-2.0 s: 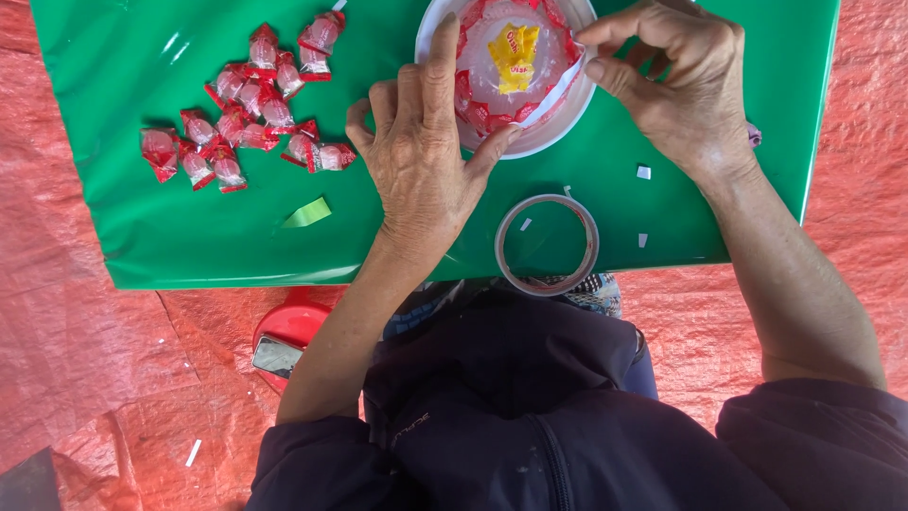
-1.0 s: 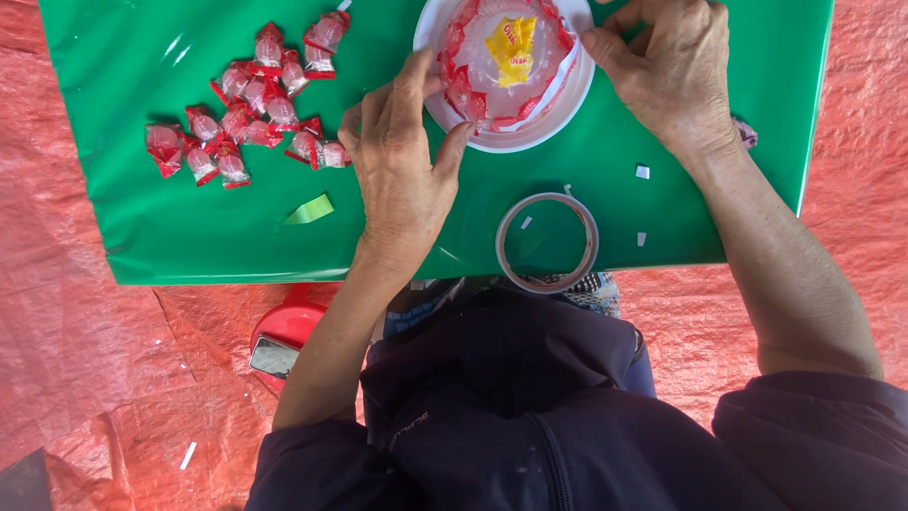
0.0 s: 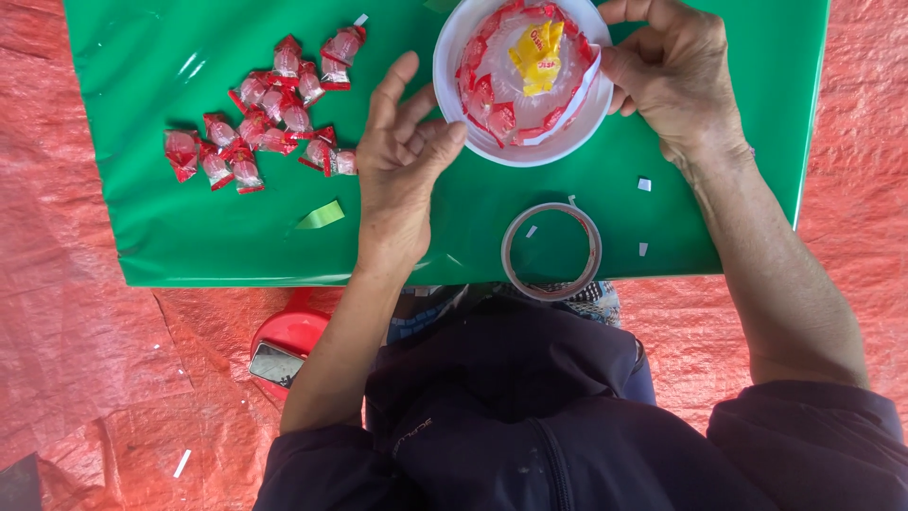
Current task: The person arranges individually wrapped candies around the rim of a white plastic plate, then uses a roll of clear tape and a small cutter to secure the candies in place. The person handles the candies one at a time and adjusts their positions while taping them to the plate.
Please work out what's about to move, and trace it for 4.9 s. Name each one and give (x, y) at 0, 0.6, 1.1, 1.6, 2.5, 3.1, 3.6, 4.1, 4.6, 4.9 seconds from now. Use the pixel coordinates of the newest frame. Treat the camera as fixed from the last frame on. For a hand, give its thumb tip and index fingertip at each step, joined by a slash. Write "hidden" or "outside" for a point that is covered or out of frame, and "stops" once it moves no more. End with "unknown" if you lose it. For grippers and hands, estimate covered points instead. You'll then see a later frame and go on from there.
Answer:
white plastic plate decorated with red and yellow candies: (524, 75) (523, 118) (469, 102) (463, 109) (457, 115) (456, 119) (453, 119) (438, 123) (440, 129) (444, 134)
white tape backing strip: (573, 102) (596, 149) hidden hidden hidden hidden hidden hidden hidden hidden
left hand: (461, 130)/(416, 60) (528, 213)/(506, 144) (512, 201)/(472, 136) (525, 210)/(485, 162) (523, 213)/(480, 162) (520, 216)/(497, 185) (518, 216)/(484, 172) (515, 211)/(483, 173) (515, 219)/(474, 182) (517, 223)/(467, 185)
right hand: (591, 49)/(597, 22) (626, 71)/(643, 60) (544, 205)/(566, 188) (520, 194)/(564, 179) (525, 193)/(558, 178) (520, 195)/(558, 185) (517, 200)/(554, 185) (534, 196)/(548, 198) (517, 199)/(538, 201) (525, 189)/(544, 202)

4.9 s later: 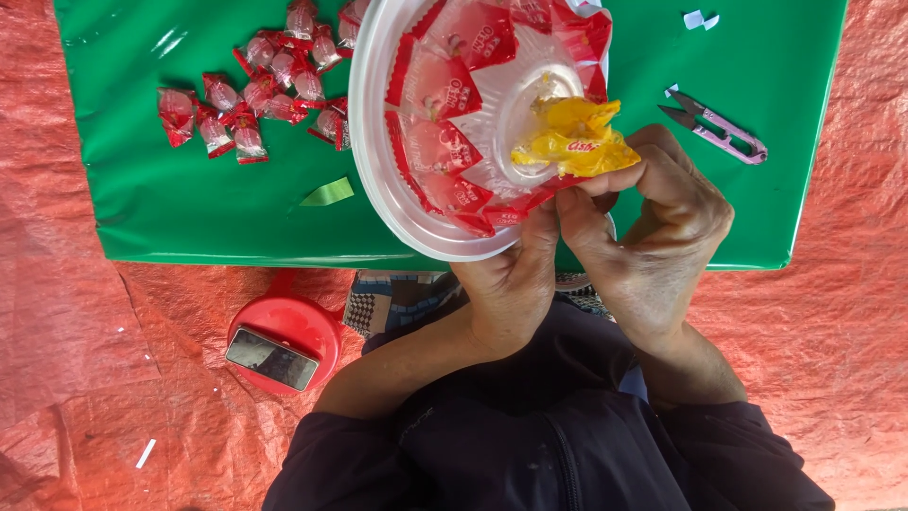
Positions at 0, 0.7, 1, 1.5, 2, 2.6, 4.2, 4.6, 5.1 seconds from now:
white plastic plate decorated with red and yellow candies: (482, 109) (474, 115) (480, 118) (486, 108) (503, 114) (534, 112) (504, 137) (522, 95) (533, 67)
left hand: (552, 208)/(504, 165) (549, 213)/(504, 165) (548, 214)/(479, 168) (549, 204)/(525, 167) (538, 215)/(496, 149) (564, 212)/(518, 137) (475, 201)/(468, 141) (492, 154)/(490, 117) (463, 122)/(458, 104)
right hand: (562, 173)/(582, 187) (551, 197)/(575, 192) (554, 178)/(584, 195) (582, 181)/(585, 188) (634, 207)/(647, 167) (569, 208)/(600, 206) unknown

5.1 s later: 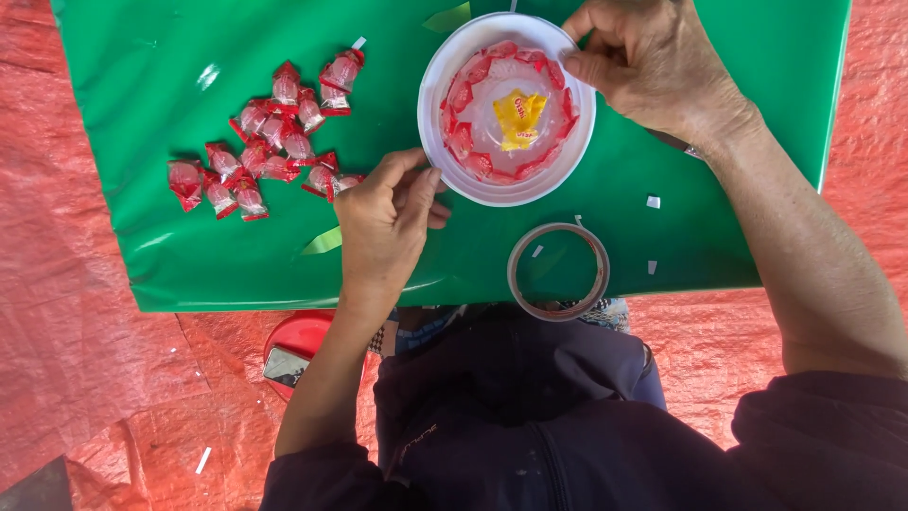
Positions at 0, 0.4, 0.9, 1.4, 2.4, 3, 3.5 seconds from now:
left hand: (439, 172)/(435, 153) (442, 140)/(450, 117) (438, 140)/(456, 135) (440, 140)/(460, 141) (471, 163)/(439, 139) (529, 208)/(418, 84) (522, 175)/(437, 90)
right hand: (554, 65)/(560, 52) (543, 61)/(542, 34) (544, 59)/(540, 34) (548, 64)/(543, 39) (553, 61)/(548, 25) (570, 128)/(564, 81) (558, 131)/(555, 84)

